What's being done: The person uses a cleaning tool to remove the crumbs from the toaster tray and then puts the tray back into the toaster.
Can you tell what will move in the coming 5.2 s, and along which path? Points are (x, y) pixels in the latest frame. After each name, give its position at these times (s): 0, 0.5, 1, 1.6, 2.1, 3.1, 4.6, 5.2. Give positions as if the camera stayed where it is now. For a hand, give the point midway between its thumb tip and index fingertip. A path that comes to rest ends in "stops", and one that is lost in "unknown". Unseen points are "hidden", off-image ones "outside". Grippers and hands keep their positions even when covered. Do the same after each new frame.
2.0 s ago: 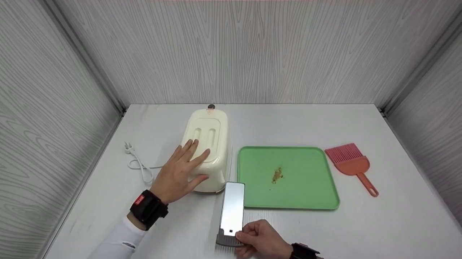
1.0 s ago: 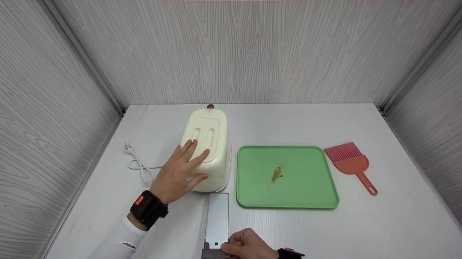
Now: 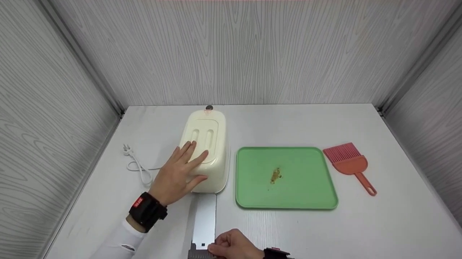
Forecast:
metal crumb tray with gray handle: (204, 225) (203, 224) (200, 222) (199, 216) (199, 211) (200, 207) (202, 201) (201, 199)
right hand: (208, 248) (206, 245) (203, 243) (200, 235) (200, 228) (202, 220) (204, 200) (203, 199)

